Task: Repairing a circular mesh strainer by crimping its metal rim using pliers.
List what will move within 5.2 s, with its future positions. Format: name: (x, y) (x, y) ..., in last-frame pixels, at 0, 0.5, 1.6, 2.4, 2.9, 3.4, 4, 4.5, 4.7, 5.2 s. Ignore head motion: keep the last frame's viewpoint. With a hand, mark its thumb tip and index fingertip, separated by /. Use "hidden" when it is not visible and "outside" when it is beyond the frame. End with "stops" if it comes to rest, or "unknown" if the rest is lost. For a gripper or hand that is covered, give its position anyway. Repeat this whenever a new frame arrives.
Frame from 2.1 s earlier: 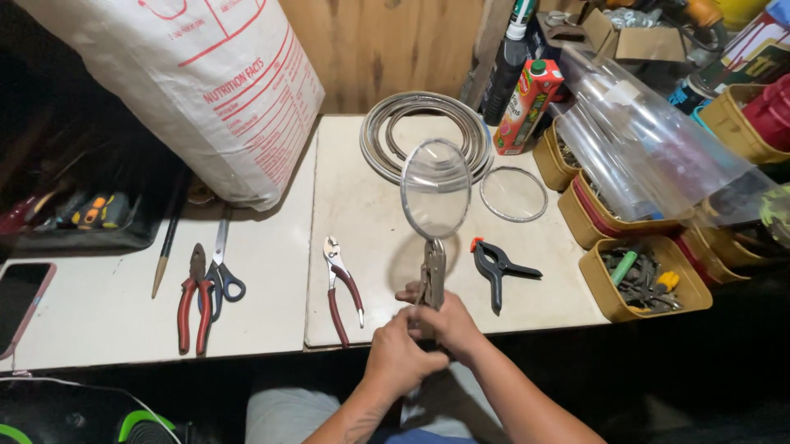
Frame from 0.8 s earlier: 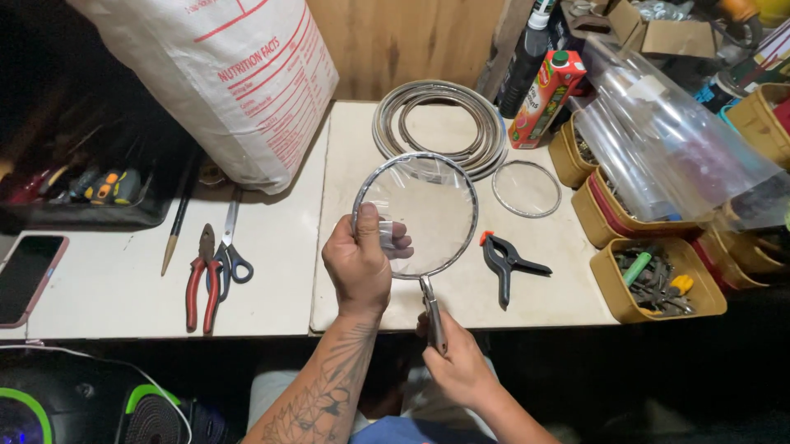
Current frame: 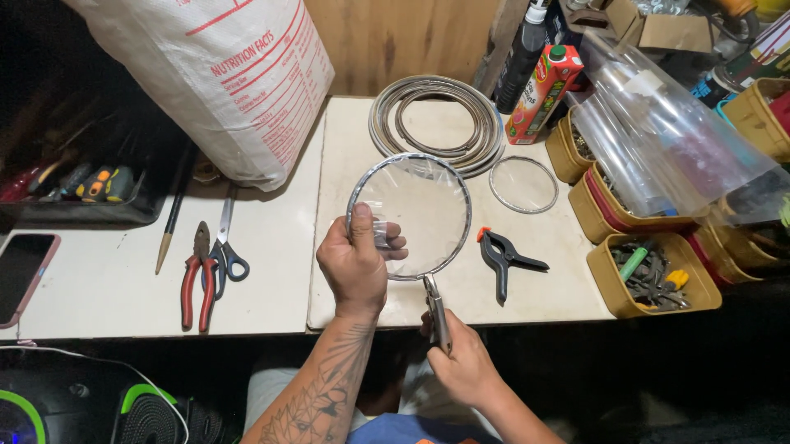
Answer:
large metal-rimmed mesh strainer: (409, 216) (412, 217) (398, 276) (425, 254) (407, 247) (386, 242) (423, 279) (439, 282) (444, 282) (452, 283)
silver locking pliers: (437, 314) (438, 316) (499, 332) (498, 342) (493, 343) (481, 345) (472, 337) stops
left hand: (360, 207)/(377, 226) (361, 211)/(377, 229) (373, 257)/(385, 247) (429, 250)/(432, 220) (402, 245)/(412, 213) (373, 250)/(369, 236) (405, 282)/(403, 260) (417, 290)/(415, 261) (423, 293)/(422, 262) (429, 297)/(433, 271)
right hand: (438, 350)/(424, 328) (440, 346)/(434, 334) (483, 360)/(472, 339) (480, 367)/(474, 351) (493, 374)/(479, 362) (479, 373)/(471, 369) (482, 367)/(474, 341) (481, 363)/(478, 333) (483, 363)/(477, 331) (487, 364)/(482, 348)

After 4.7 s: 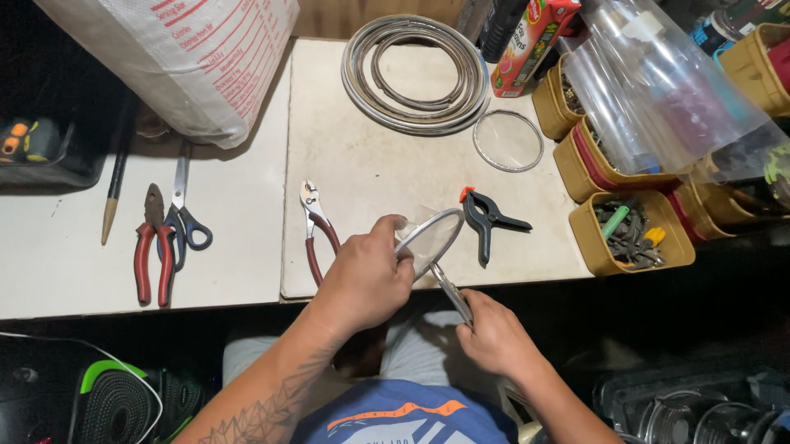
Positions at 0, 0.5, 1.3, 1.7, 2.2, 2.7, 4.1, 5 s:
large metal-rimmed mesh strainer: (426, 247) (435, 248) (422, 243) (389, 238) (413, 249) (421, 229) (397, 209) (395, 209)
silver locking pliers: (453, 296) (455, 299) (450, 305) (460, 308) (453, 305) (449, 274) (433, 243) (432, 240)
left hand: (404, 259)/(402, 225) (411, 264)/(414, 235) (405, 248)/(405, 250) (370, 236)/(373, 233) (394, 256)/(400, 255) (400, 247)/(400, 250) (378, 222)/(379, 221) (378, 222)/(376, 222)
right hand: (464, 325)/(459, 294) (468, 327)/(463, 310) (463, 334)/(450, 331) (471, 337)/(452, 333) (470, 334)/(453, 309) (458, 299)/(456, 283) (442, 261)/(444, 258) (442, 256)/(440, 251)

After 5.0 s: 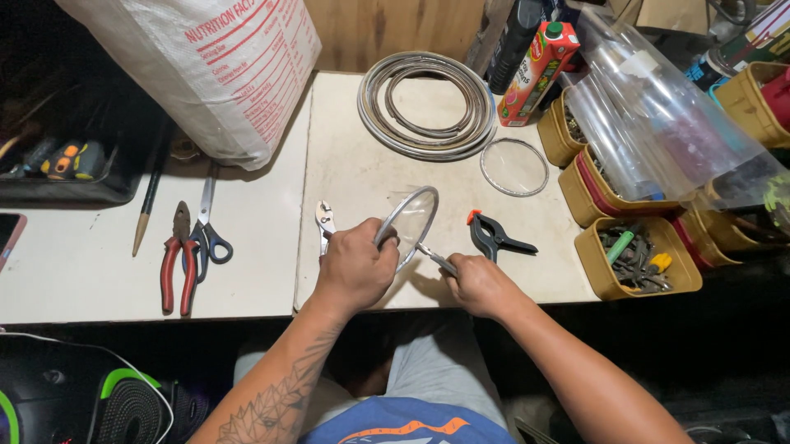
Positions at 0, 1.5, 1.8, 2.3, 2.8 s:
left hand: (390, 242)/(388, 242) (392, 246)/(390, 247) (383, 239)/(382, 240) (392, 244)/(388, 246) (402, 252)/(389, 214)

